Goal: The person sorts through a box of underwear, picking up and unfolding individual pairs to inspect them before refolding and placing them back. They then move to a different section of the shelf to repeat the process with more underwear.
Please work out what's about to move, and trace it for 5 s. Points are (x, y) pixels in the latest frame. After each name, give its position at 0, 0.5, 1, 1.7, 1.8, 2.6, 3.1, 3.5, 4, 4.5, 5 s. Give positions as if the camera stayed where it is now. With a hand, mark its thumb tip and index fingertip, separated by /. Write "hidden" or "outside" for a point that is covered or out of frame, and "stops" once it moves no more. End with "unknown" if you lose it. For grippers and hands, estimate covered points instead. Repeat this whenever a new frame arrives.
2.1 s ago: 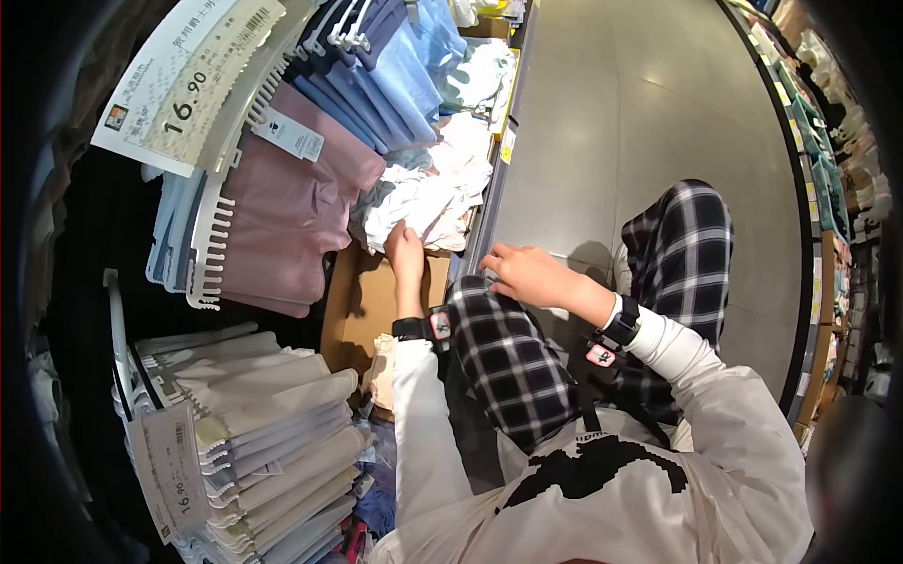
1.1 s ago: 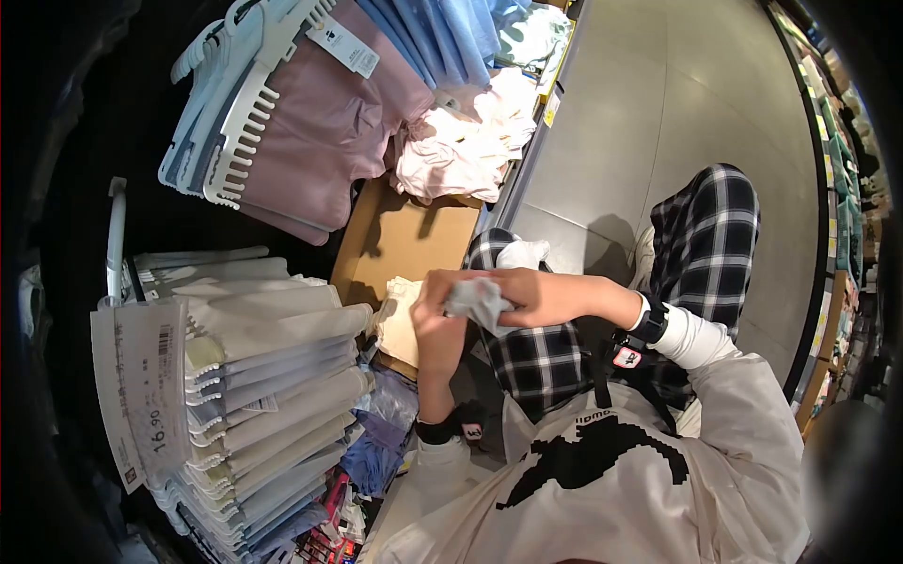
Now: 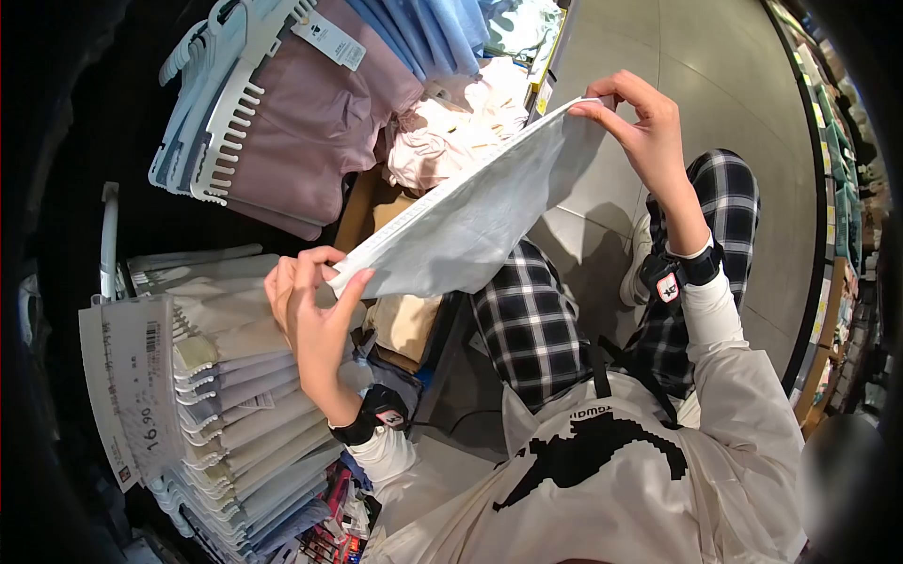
white underwear: (466, 219) (452, 202) (492, 256) (513, 296) (513, 297) (508, 288) (506, 281) (497, 273) (486, 218) (465, 205) (518, 306)
left hand: (363, 271)/(339, 256) (319, 242)/(309, 240) (399, 353)/(396, 346) (478, 388)/(469, 376) (484, 389)/(476, 379) (524, 351)/(506, 338) (496, 316)/(522, 311) (460, 307)/(448, 291) (388, 230)/(375, 183) (381, 209)/(387, 178) (509, 386)/(520, 370)
right hand: (579, 107)/(590, 98) (581, 111)/(569, 93) (634, 272)/(616, 260) (631, 312)/(627, 306) (632, 311)/(627, 304) (625, 321)/(615, 307) (540, 368)/(553, 341) (559, 299)/(563, 293) (615, 186)/(610, 164) (573, 144)/(555, 135) (601, 361)/(592, 351)

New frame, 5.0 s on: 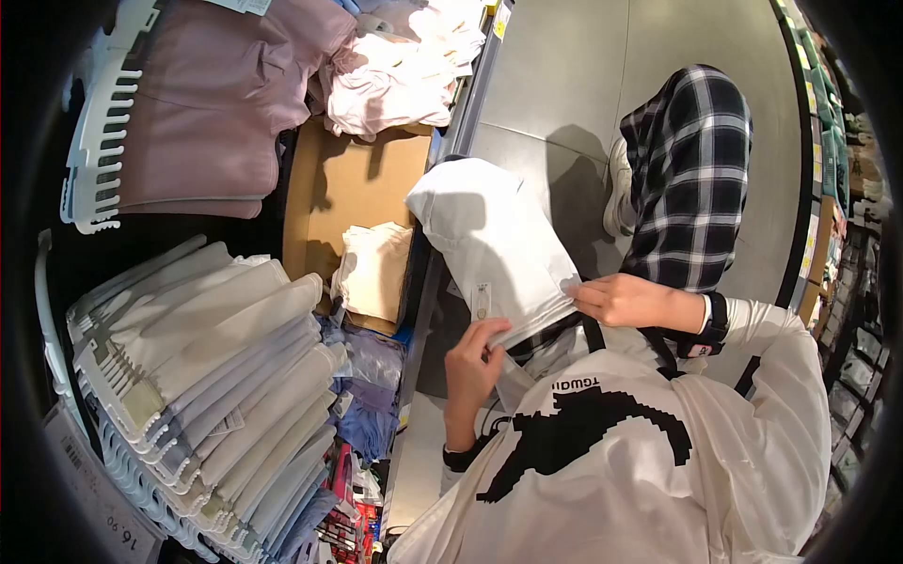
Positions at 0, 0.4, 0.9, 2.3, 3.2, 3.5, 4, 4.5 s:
white underwear: (494, 251) (497, 258) (506, 285) (424, 222) (383, 174) (391, 165) stops
pale pink underwear: (388, 96) (388, 96) (388, 96) (388, 96) (388, 96) (388, 96) (385, 87) (527, 279)
left hand: (495, 344)/(507, 326) (516, 356)/(515, 342) (515, 374)/(515, 363) (389, 221)/(393, 216) (405, 219)/(369, 214) (381, 131)/(341, 127) (355, 107)/(348, 98) (546, 298)/(546, 271)
right hand: (595, 306)/(583, 295) (591, 317)/(587, 311) (601, 328)/(587, 322) (444, 180)/(457, 174) (407, 156)/(406, 148) (409, 167)/(401, 163) (493, 214)/(485, 213) (566, 306)/(563, 255)

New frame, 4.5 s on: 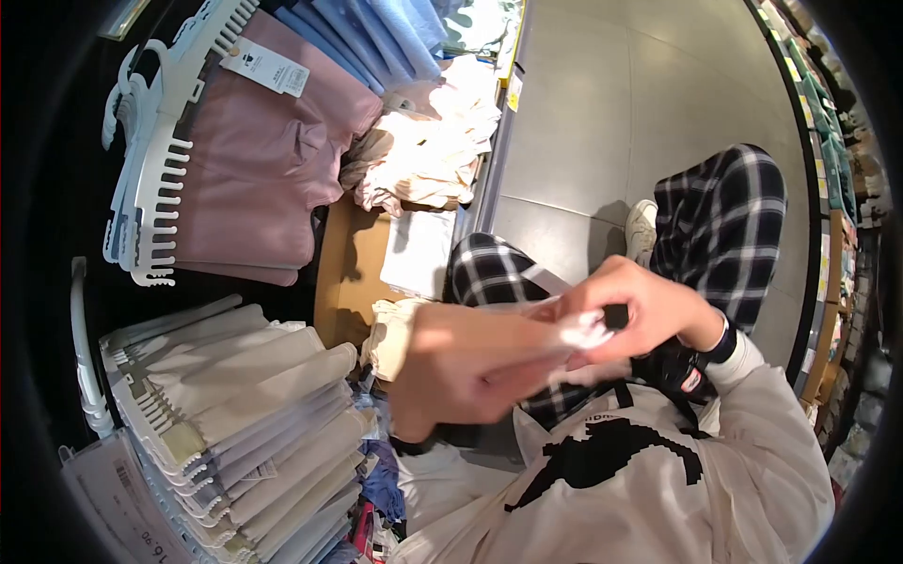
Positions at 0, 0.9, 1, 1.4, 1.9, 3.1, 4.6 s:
pale pink underwear: (543, 352) (497, 195) (496, 199) (474, 213) (530, 317) (514, 349) (472, 291)
left hand: (560, 368)/(559, 345) (356, 181)/(344, 191) (325, 179)/(341, 191) (279, 231)/(278, 250) (455, 410)/(461, 403) (382, 390)/(371, 396) (340, 410)/(330, 423)
right hand: (579, 373)/(576, 328) (626, 146)/(620, 144) (637, 146)/(631, 146) (659, 170)/(657, 141) (651, 336)/(639, 327) (655, 244)/(638, 231) (660, 200)/(653, 188)

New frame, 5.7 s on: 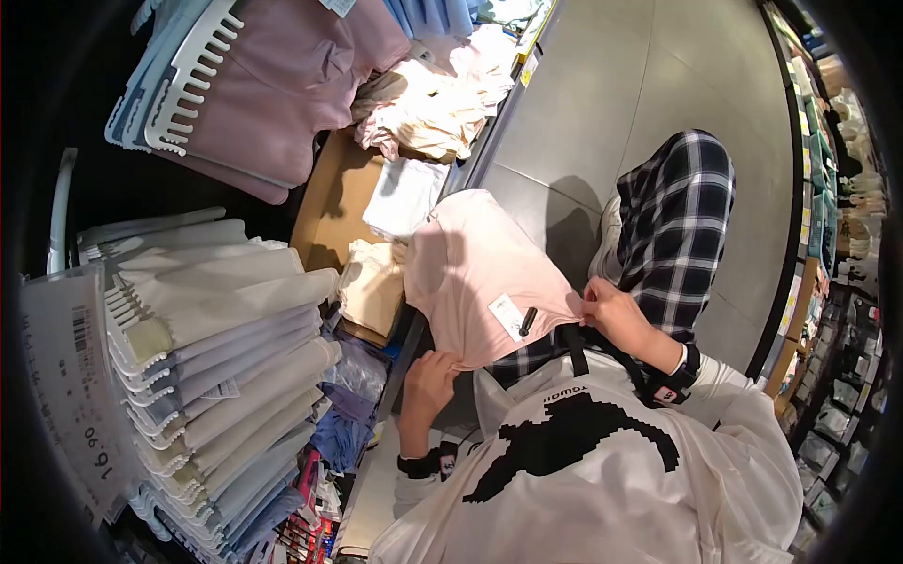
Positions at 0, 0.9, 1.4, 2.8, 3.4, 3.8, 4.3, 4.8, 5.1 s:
pale pink underwear: (484, 279) (493, 263) (488, 258) (555, 258) (502, 169) (497, 280) (500, 315) (486, 300) (484, 299)
left hand: (457, 371)/(456, 358) (499, 326)/(486, 326) (473, 291)/(496, 283) (484, 303)/(487, 297) (425, 200)/(425, 162) (494, 363)/(490, 354) (467, 339)/(472, 325) (442, 300)/(421, 303) (438, 312)/(458, 306)
right hand: (588, 315)/(584, 308) (584, 308)/(582, 300) (528, 327)/(537, 309) (625, 233)/(629, 224) (622, 141)/(584, 103) (583, 330)/(568, 318) (528, 297)/(530, 291) (488, 254)/(508, 245) (506, 259)/(537, 276)

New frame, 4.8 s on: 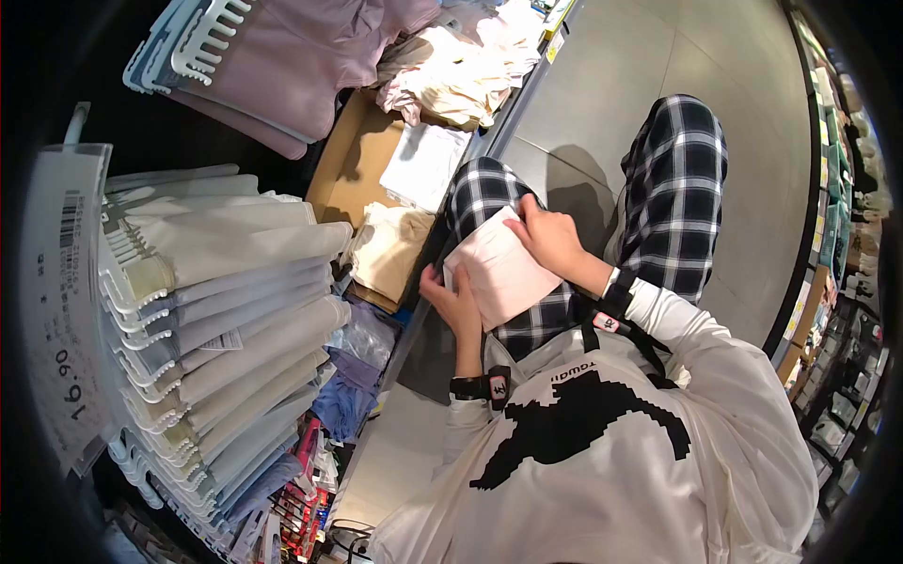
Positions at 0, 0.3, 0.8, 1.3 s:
pale pink underwear: (501, 268) (500, 267) (468, 229) (387, 194)
left hand: (457, 266)/(434, 268) (452, 277)/(472, 274) (422, 236)/(423, 231) (341, 218)/(339, 217)
right hand: (507, 221)/(526, 213) (524, 227)/(554, 248) (465, 196)/(483, 199) (391, 163)/(383, 168)

